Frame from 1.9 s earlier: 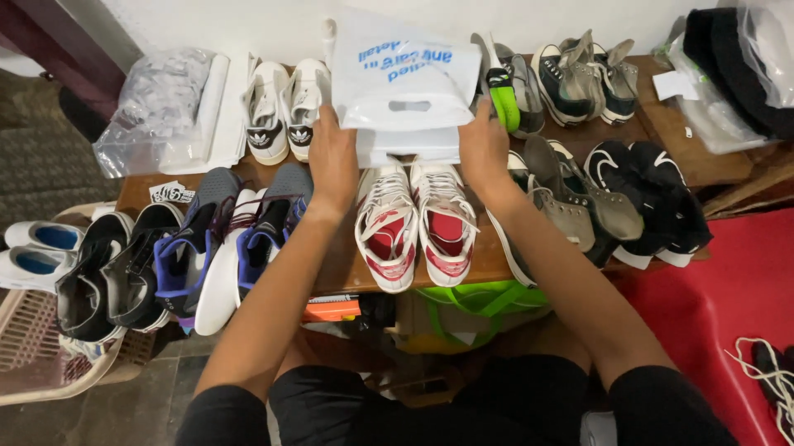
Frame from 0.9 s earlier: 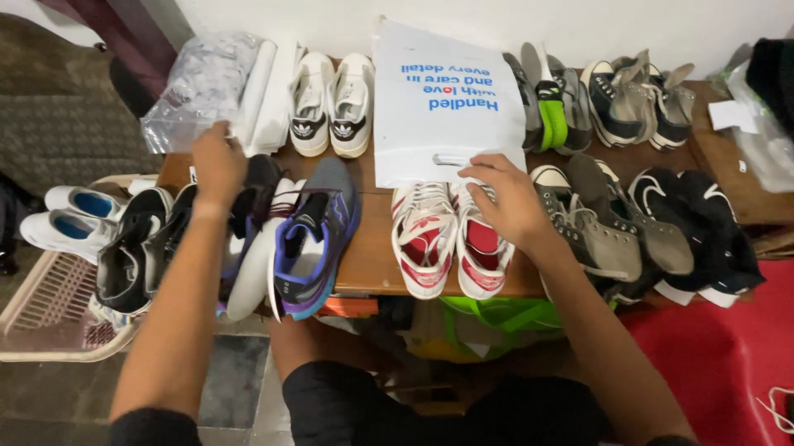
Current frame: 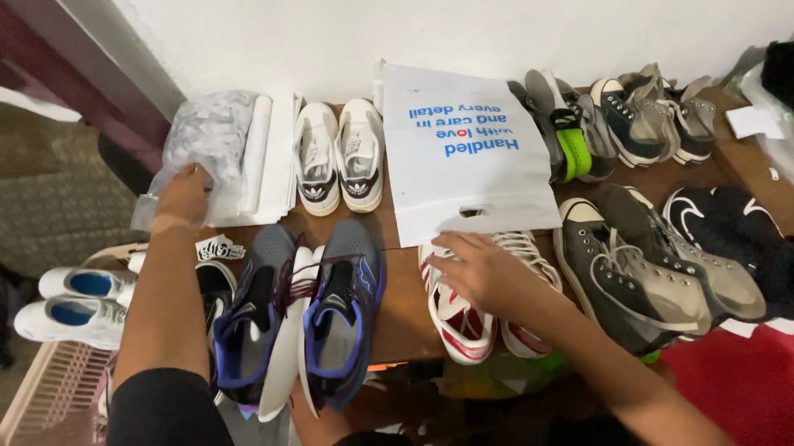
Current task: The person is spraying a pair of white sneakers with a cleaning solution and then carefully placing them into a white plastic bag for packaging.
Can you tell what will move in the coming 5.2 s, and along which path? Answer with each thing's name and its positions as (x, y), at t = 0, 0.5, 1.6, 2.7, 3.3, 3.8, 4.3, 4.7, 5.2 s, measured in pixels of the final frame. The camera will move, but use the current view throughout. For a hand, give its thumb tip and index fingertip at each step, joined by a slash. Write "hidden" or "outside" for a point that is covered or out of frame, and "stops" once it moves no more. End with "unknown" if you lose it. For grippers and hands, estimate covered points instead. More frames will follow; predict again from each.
small white silica gel packet: hidden hidden (312, 172) (390, 214) (442, 215) (474, 217) (501, 248) (506, 261) (512, 278)
small white silica gel packet: hidden hidden (302, 178) (388, 235) (436, 225) (472, 227) (507, 268) hidden hidden
left hand: (200, 193)/(206, 178) (207, 180)/(209, 183) (293, 177)/(295, 160) (375, 223)/(381, 219) (197, 179)/(186, 173) (270, 167)/(265, 153) (496, 271)/(487, 279) (482, 327)/(481, 331) (480, 329)/(481, 328)
right hand: (441, 281)/(428, 266) (443, 302)/(427, 270) (419, 235)/(405, 201) (401, 221)/(396, 211) (445, 232)/(439, 216) (487, 233)/(479, 213) (533, 266)/(528, 247) (556, 320)/(544, 315) (552, 297)/(542, 288)

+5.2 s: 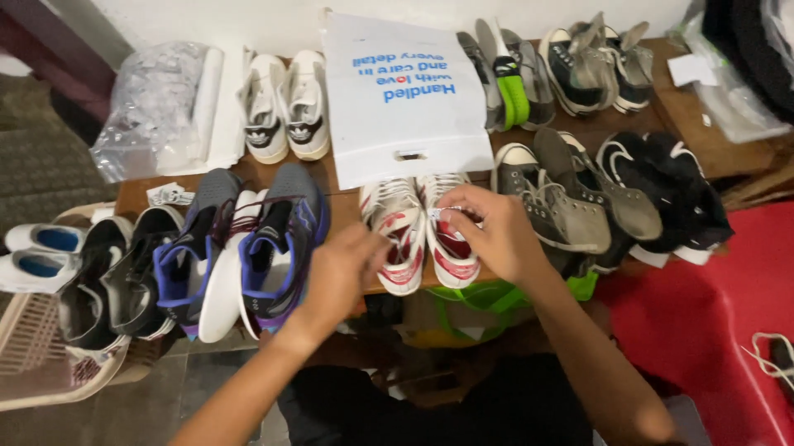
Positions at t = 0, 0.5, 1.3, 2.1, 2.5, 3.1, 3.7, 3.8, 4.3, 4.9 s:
white plastic bag with blue lettering: (407, 99) (407, 99) (407, 99) (399, 98) (400, 86) stops
small white silica gel packet: (437, 214) (389, 215) hidden (463, 235) stops
left hand: (388, 250)/(389, 249) (380, 220)/(381, 211) (123, 137)/(98, 142) (318, 125)/(322, 108) (401, 163)/(408, 136) (381, 108)/(381, 122) (372, 148)/(365, 145) (376, 159)/(366, 154) (345, 140)/(343, 120) (358, 157)/(356, 147)
right hand: (443, 213)/(434, 205) (388, 219)/(378, 199) (435, 201)/(433, 177) (421, 174)/(415, 156) (417, 175)/(423, 151) (443, 145)/(427, 129) (447, 159)/(441, 151) (447, 158)/(442, 152) (472, 144)/(457, 141) (457, 135)/(464, 143)

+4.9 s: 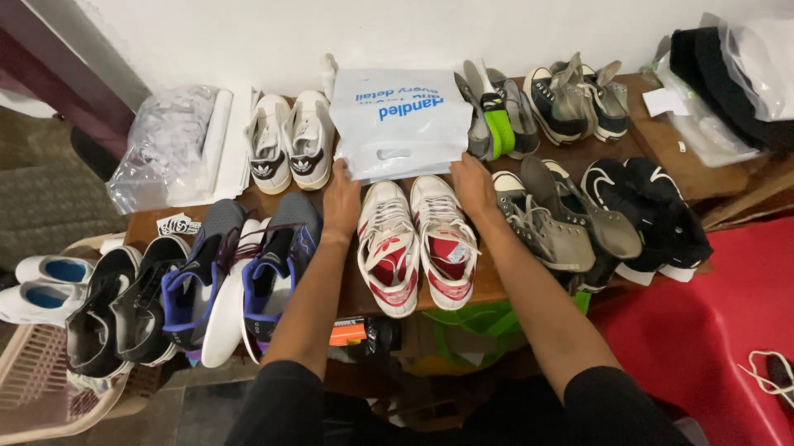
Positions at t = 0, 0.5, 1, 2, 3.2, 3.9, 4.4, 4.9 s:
white plastic bag with blue lettering: (401, 120) (401, 126) (403, 139) (404, 135) (400, 141) stops
left hand: (358, 185)/(356, 176) (359, 195)/(362, 184) (363, 221)/(363, 223) (355, 212)/(340, 208) (358, 221)/(360, 217) (344, 232)/(342, 222) (341, 215)/(344, 199) (349, 223)/(349, 218)
right hand: (450, 164)/(457, 171) (455, 183)/(457, 192) (467, 205)/(469, 220) (461, 199)/(454, 195) (468, 204)/(467, 200) (469, 212)/(480, 196) (474, 196)/(470, 188) (463, 200)/(468, 192)

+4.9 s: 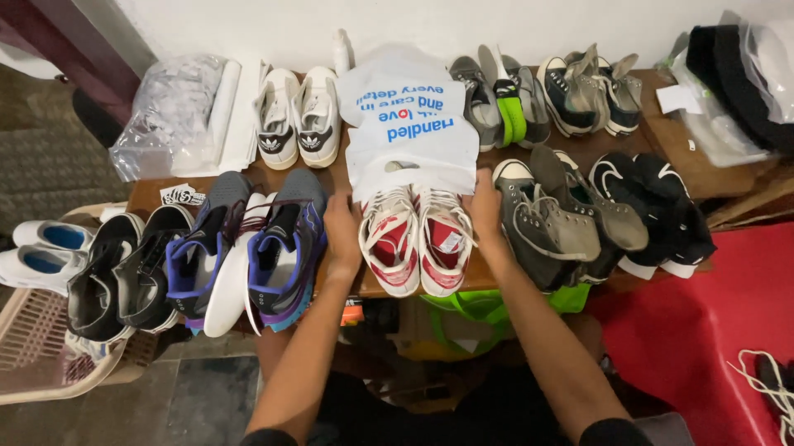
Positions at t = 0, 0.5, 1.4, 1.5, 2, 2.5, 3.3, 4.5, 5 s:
left hand: (354, 203)/(354, 198) (357, 229)/(356, 214) (397, 299)/(365, 201) (388, 292)/(364, 204) (355, 214)/(359, 193) (359, 203)/(359, 186) (345, 201)/(351, 199) (352, 213)/(352, 203) (353, 223)/(353, 207)
right hand: (469, 187)/(474, 179) (472, 208)/(464, 188) (443, 288)/(458, 200) (464, 254)/(476, 194) (469, 198)/(466, 202) (473, 201)/(466, 207) (475, 197)/(471, 198) (465, 200)/(469, 184) (466, 219)/(487, 187)

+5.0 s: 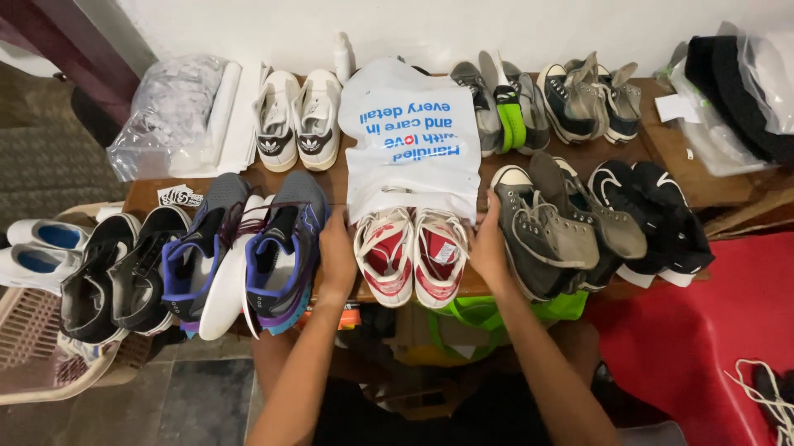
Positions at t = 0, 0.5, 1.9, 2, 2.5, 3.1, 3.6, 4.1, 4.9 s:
white sneaker with red trim: (385, 251) (385, 251) (385, 247) (386, 243) (384, 239) (382, 232) (384, 229) stops
white sneaker with red trim: (439, 254) (439, 254) (446, 243) (446, 238) (443, 230) (444, 225) (446, 224) (442, 223) (441, 232)
left hand: (352, 227)/(352, 212) (351, 227)/(352, 210) (391, 196)/(404, 199) (394, 193)/(408, 195) (384, 199)/(397, 181) (357, 207)/(353, 180) (351, 215)/(339, 183) (362, 229)/(357, 206) (360, 227)/(351, 209)
right hand: (466, 225)/(487, 193) (421, 306)/(422, 275) (397, 296)/(390, 272) (399, 289)/(391, 266) (399, 280)/(389, 253) (392, 275)/(389, 252) (394, 275)/(391, 252) (400, 273)/(394, 249) (453, 189)/(452, 184)

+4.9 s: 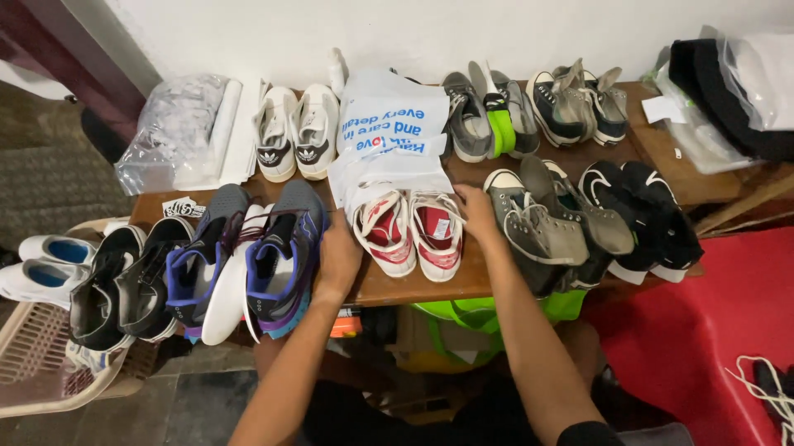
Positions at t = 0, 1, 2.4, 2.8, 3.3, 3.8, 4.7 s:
white plastic bag with blue lettering: (391, 136) (396, 141) (398, 146) (398, 146) (398, 141) (397, 142) (405, 146)
white sneaker with red trim: (385, 229) (381, 236) (372, 237) stops
white sneaker with red trim: (437, 234) (432, 245) (427, 255) (433, 241) (434, 226) (437, 232) (431, 235)
left hand: (357, 230)/(348, 213) (355, 229)/(350, 212) (395, 275)/(388, 256) (392, 278)/(396, 252) (439, 268)/(445, 253) (434, 281)/(439, 259) (431, 275)/(435, 255)
right hand: (447, 192)/(446, 188) (455, 213)/(445, 213) (405, 310)/(457, 241) (417, 281)/(450, 233) (466, 210)/(459, 185) (461, 208)/(456, 204) (459, 230)/(457, 227)

